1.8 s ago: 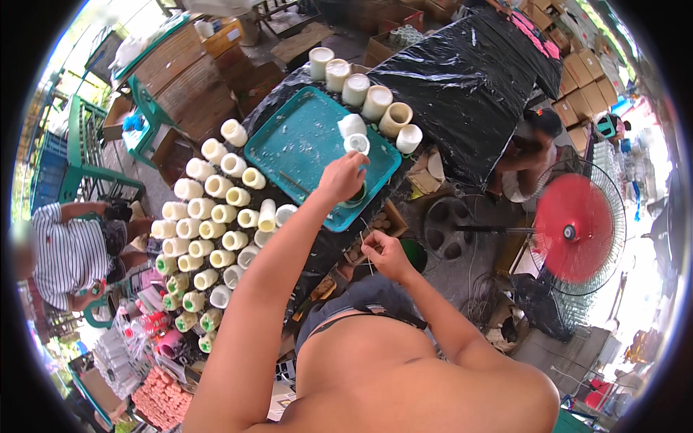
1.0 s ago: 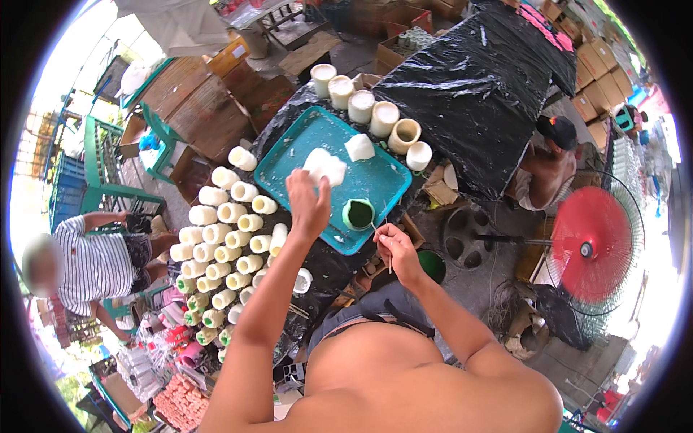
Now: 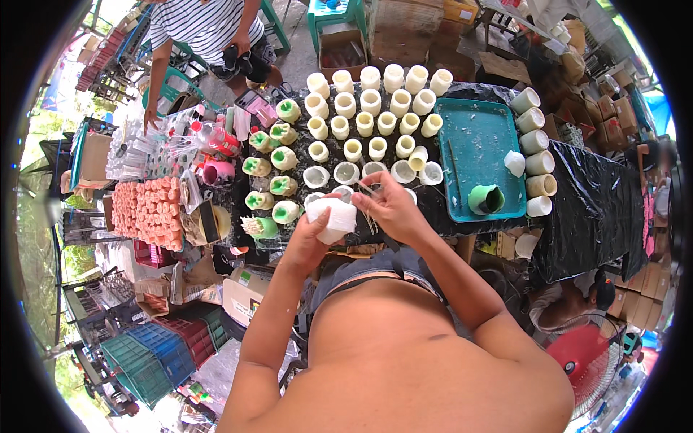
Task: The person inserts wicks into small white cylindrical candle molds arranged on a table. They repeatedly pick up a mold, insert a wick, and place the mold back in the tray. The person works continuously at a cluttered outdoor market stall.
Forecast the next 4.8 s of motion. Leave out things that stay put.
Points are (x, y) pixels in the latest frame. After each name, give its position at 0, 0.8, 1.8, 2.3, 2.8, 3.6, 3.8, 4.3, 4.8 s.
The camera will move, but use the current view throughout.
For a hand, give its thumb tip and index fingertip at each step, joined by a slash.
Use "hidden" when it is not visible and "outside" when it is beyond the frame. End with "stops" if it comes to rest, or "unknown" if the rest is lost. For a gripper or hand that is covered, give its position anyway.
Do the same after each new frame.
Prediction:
white cylindrical candle mold: (332, 218) (290, 258) (278, 259) (286, 268) stops
thin metal wicking needle: (366, 188) hidden (313, 263) (308, 264) (311, 275) (312, 270) (309, 272) (307, 270) (307, 267)
short candle wick: (370, 222) hidden (354, 273) (354, 279) (354, 285) (351, 276) (349, 281) hidden hidden
left hand: (329, 208)/(338, 196) (284, 251)/(292, 246) (262, 257)/(276, 234) (275, 263)/(283, 243) (285, 265)/(286, 241) (289, 267)/(289, 243) (286, 273)/(292, 242) (294, 280)/(294, 242) (293, 273)/(292, 238)
right hand: (351, 200)/(361, 189) (350, 220)/(359, 222) (336, 269)/(335, 265) (329, 276)/(322, 270) (336, 280)/(334, 280) (338, 273)/(334, 274) (335, 274)/(333, 276) (328, 277)/(328, 276) (324, 269)/(329, 268)

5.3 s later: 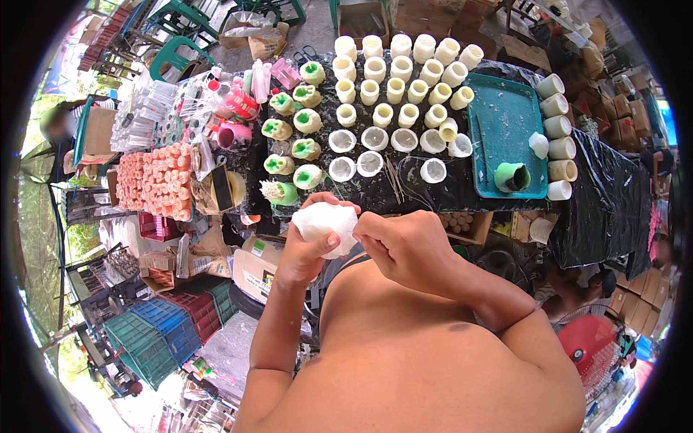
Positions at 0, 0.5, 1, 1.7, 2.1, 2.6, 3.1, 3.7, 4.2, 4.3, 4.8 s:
white cylindrical candle mold: (327, 226) (316, 225) (315, 219) (355, 219) (355, 223) (360, 220) (362, 218) (363, 217) (363, 215) stops
short candle wick: hidden (389, 216) (364, 209) (359, 219) (357, 218) hidden hidden hidden hidden hidden hidden
left hand: (340, 236)/(334, 197) (310, 226)/(319, 193) (284, 209)/(325, 190) (327, 196)/(355, 190) (330, 199)/(359, 196) (333, 202)/(363, 197) (334, 203)/(363, 196) (336, 202)/(363, 195) (338, 197)/(365, 193) (342, 196)/(363, 193) (343, 193)/(345, 193)
right hand: (367, 240)/(369, 236) (381, 234)/(381, 211) (394, 205)/(376, 196) (382, 224)/(379, 221) (374, 220)/(382, 225) (367, 220)/(378, 222) (370, 218)/(377, 220) (372, 213)/(380, 216) (377, 210)/(381, 212) stops

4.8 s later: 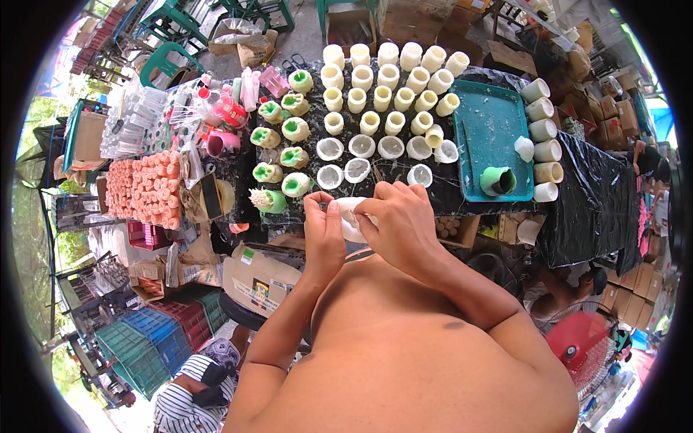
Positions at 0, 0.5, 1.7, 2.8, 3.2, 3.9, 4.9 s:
white cylindrical candle mold: (350, 219) (348, 207) (351, 209) (352, 210) (371, 221) (315, 160) (288, 167)
left hand: (332, 201)/(333, 200) (326, 191)/(324, 191) (350, 202)/(351, 197) (351, 199)/(348, 193) (365, 210)/(363, 203) (276, 167)/(314, 148) (267, 150)/(280, 147)
right hand: (365, 214)/(367, 215) (357, 210)/(362, 209) (363, 203)/(367, 203) (363, 196)/(368, 195) (368, 176)/(371, 174) (346, 181)/(341, 187) (351, 222)/(348, 221)

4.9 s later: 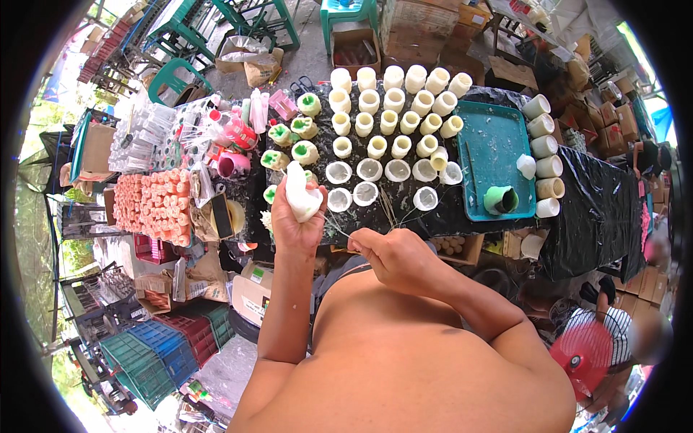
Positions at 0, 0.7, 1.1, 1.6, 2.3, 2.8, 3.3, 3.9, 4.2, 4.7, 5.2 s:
white cylindrical candle mold: (301, 194) (261, 216) (341, 208) (399, 199) stops
thin metal wicking needle: (337, 228) hidden hidden hidden hidden (437, 215) (416, 224) (429, 219) (439, 217) (394, 214) (475, 201)
left hand: (281, 176)/(293, 174) (239, 205)/(254, 199) (356, 218)/(338, 192) (403, 208)/(397, 191) (392, 212)/(383, 196) (341, 222)/(340, 221) (351, 224)/(348, 224) (287, 231)/(281, 226) (280, 226)/(277, 225) (380, 217)/(375, 215) (432, 188)/(429, 187)
right hand: (362, 247)/(359, 246) (398, 227)/(395, 233) (575, 207)/(553, 203) (639, 333)/(626, 337) (474, 226)/(464, 224) (439, 224)/(436, 225) (418, 231)/(417, 235) (429, 227)/(427, 230) (436, 227)/(432, 230) (401, 228)/(402, 222) (475, 211)/(468, 215)

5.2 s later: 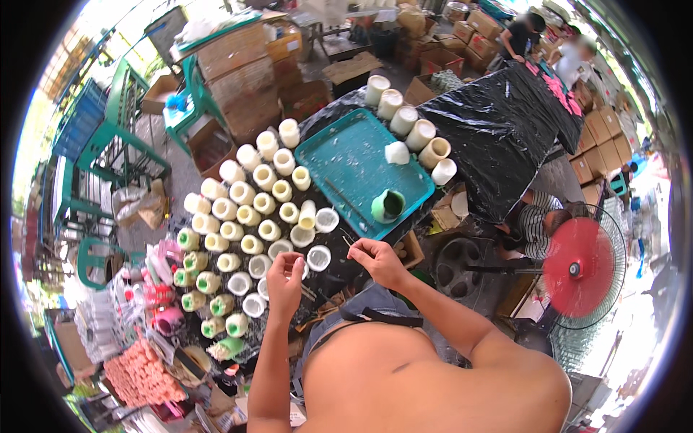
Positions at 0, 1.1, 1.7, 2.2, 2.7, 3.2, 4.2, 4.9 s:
white cylindrical candle mold: (397, 154) (383, 157) (261, 240) (295, 333) (291, 359) (294, 358) (307, 378) (303, 369)
thin metal wicking needle: (348, 241) (409, 217) (337, 246) hidden hidden hidden hidden hidden
short candle wick: hidden hidden (348, 282) hidden hidden hidden (320, 391) hidden
left hand: (301, 259)/(302, 258) (371, 162)/(366, 146) (230, 232)/(253, 214) (284, 320)/(283, 308) (283, 335)/(284, 332) (291, 339)/(289, 337) (309, 360)/(307, 357) (309, 356)/(310, 354)
right hand: (351, 251)/(350, 257) (417, 229)/(412, 232) (346, 251)/(342, 253) (309, 323)/(309, 316) (297, 351)/(304, 343) (310, 354)/(312, 344) (312, 359)/(309, 350) (323, 351)/(323, 345)

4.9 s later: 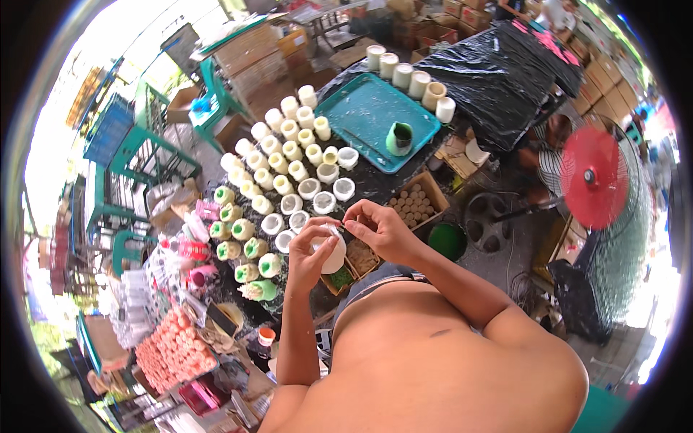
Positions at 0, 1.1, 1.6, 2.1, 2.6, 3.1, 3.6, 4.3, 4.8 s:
white cylindrical candle mold: (330, 250) (340, 229) (338, 223) (334, 229) (336, 229) (318, 235) (325, 236) (323, 228) (345, 230)
thin metal wicking needle: hidden hidden hidden hidden hidden (351, 213) (345, 211) (358, 214) (370, 217)
short candle wick: hidden (301, 254) hidden hidden hidden hidden hidden hidden (307, 218)
left hand: (337, 240)/(337, 239) (290, 221)/(297, 212) (313, 225)/(310, 220) (309, 211)/(313, 204) (315, 210)/(317, 202) (307, 221)/(299, 212) (317, 227)/(304, 219) (318, 218)/(307, 203) (349, 240)/(318, 227)
right hand: (348, 224)/(349, 224) (339, 229)/(356, 207) (340, 225)/(360, 209) (347, 224)/(363, 213) (355, 209)/(365, 208) (363, 207)/(364, 207) (356, 219)/(356, 215) (352, 217)/(349, 211) (384, 220)/(383, 216)

